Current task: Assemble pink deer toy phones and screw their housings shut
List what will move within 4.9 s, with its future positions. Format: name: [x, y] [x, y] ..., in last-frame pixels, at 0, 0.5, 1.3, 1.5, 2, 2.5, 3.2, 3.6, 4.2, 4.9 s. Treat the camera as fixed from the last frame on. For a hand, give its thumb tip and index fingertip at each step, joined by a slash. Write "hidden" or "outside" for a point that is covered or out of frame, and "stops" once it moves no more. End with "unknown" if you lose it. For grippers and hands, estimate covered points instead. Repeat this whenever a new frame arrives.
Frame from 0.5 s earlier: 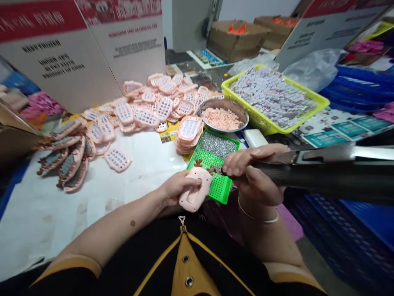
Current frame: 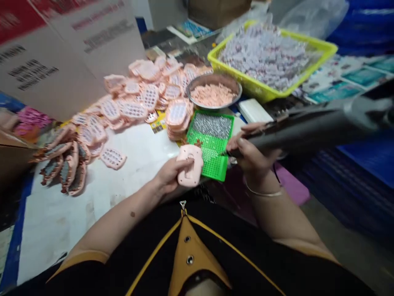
electric screwdriver: [308, 130] [294, 129] [272, 178] [271, 181] [275, 181] [285, 152] [281, 128] [258, 182] [230, 195] [225, 216]
left hand: [197, 165]/[197, 161] [198, 162]/[198, 157] [197, 156]/[195, 152] [198, 156]/[195, 153] [201, 159]/[196, 153] [198, 157]/[196, 152] [197, 155]/[195, 150] [196, 152]/[193, 149] [199, 155]/[195, 151] [199, 157]/[195, 154]
right hand: [236, 144]/[241, 134] [232, 142]/[236, 132] [254, 186]/[263, 166] [238, 189]/[246, 174] [214, 194]/[227, 187] [246, 156]/[256, 141] [232, 143]/[238, 133] [261, 194]/[277, 188] [200, 201]/[201, 196] [215, 216]/[209, 199]

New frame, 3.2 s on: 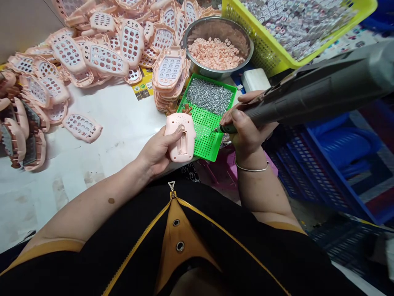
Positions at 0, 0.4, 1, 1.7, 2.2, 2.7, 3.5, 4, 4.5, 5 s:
pink deer toy phone: [180, 136] [180, 135] [183, 137] [183, 139] [150, 157] [100, 213] [8, 291] hidden hidden hidden
electric screwdriver: [305, 97] [302, 157] [282, 162] [283, 170] hidden hidden hidden hidden hidden hidden
antlered pink housing with circuit board: [14, 141] [14, 141] [14, 141] [14, 141] [14, 141] [14, 141] [14, 141] [14, 141] [22, 143] [88, 173]
left hand: [187, 128]/[185, 123] [186, 125]/[184, 120] [190, 128]/[186, 124] [190, 131]/[185, 126] [154, 148]/[152, 144] [88, 250]/[117, 191] [2, 294]/[5, 268] [58, 156]/[12, 140] [40, 154]/[37, 131] [104, 174]/[115, 160]
right hand: [234, 114]/[243, 102] [287, 188]/[320, 182] [191, 188]/[196, 184] [212, 209]/[214, 199] unknown

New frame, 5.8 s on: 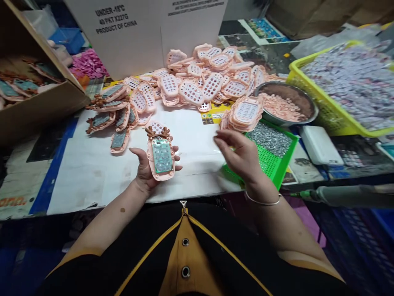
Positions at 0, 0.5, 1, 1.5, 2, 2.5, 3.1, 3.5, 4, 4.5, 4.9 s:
antlered pink housing with circuit board: [161, 156] [158, 158] [153, 161] [153, 164] [164, 159] [179, 151] [183, 157] [177, 161] [187, 161] [197, 152] [186, 162]
pink keypad front shell: [246, 112] [247, 112] [178, 149] [180, 155] [186, 155] [183, 153] [187, 159] [177, 164] [184, 164] [197, 155] [187, 163]
left hand: [130, 139]/[169, 140] [127, 139]/[170, 138] [125, 148]/[167, 139] [121, 153]/[168, 139] [141, 153]/[175, 141] [191, 160]/[179, 141] [179, 150]/[182, 142] [180, 159]/[179, 151] [189, 165]/[186, 150] [194, 160]/[191, 152] [195, 155]/[191, 152]
right hand: [213, 140]/[212, 134] [251, 124]/[242, 127] [192, 162]/[189, 161] [194, 154]/[174, 160] [190, 168]/[178, 154] [173, 178]/[176, 150] [179, 181]/[174, 163] [178, 174]/[178, 168] [190, 170]/[184, 160] [201, 156]/[195, 153] [190, 162]/[186, 160]

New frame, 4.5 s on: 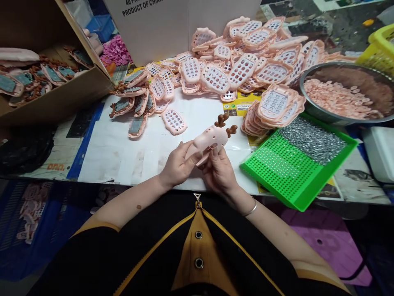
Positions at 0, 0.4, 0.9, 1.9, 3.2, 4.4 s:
antlered pink housing with circuit board: [208, 143] [196, 151] [182, 143] [236, 181] [266, 177] [291, 196]
pink keypad front shell: [209, 146] [197, 154] [184, 144] [236, 183] [267, 179] [292, 199]
left hand: [204, 151]/[203, 143] [206, 146]/[203, 143] [171, 125]/[188, 126] [247, 177]/[250, 173] [287, 177]/[282, 168] [300, 216]/[308, 204]
right hand: [213, 147]/[207, 144] [199, 152]/[197, 151] [183, 163]/[185, 157] unknown

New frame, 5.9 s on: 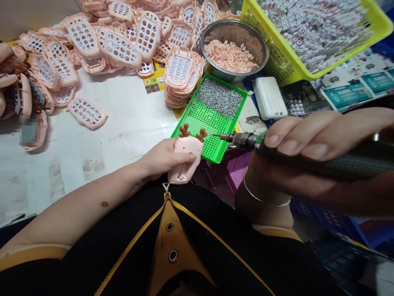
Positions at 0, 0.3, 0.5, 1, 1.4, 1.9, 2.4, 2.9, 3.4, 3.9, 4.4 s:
electric screwdriver: [320, 155] [303, 159] hidden hidden hidden [321, 122] [318, 123] [319, 142] [305, 123] [331, 149] hidden
antlered pink housing with circuit board: [185, 160] [186, 159] [186, 158] [184, 158] [184, 155] [184, 147] [185, 147] [186, 150] [185, 150] [183, 154] [183, 150]
pink keypad front shell: [187, 161] [187, 160] [187, 160] [185, 159] [186, 157] [185, 149] [186, 149] [187, 152] [187, 151] [184, 155] [184, 152]
left hand: [199, 161]/[197, 157] [201, 155]/[198, 151] [200, 156]/[200, 150] [197, 158]/[195, 152] [197, 153]/[197, 149] [193, 140]/[193, 133] [195, 140]/[195, 134] [198, 143]/[196, 139] [199, 143]/[198, 138] [197, 151]/[196, 146] [194, 154]/[195, 144]

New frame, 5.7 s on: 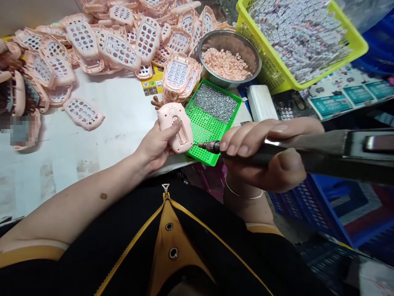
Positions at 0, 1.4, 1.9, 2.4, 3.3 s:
electric screwdriver: [311, 153] [313, 163] [327, 121] [315, 112] hidden
left hand: [187, 118]/[179, 115] [192, 120]/[183, 117] [189, 118]/[181, 115] [189, 118]/[181, 116] [178, 113]/[170, 112]
right hand: [279, 157]/[278, 144] [245, 177]/[248, 166] [254, 118]/[257, 114] [245, 117]/[250, 111] [272, 186]/[272, 171]

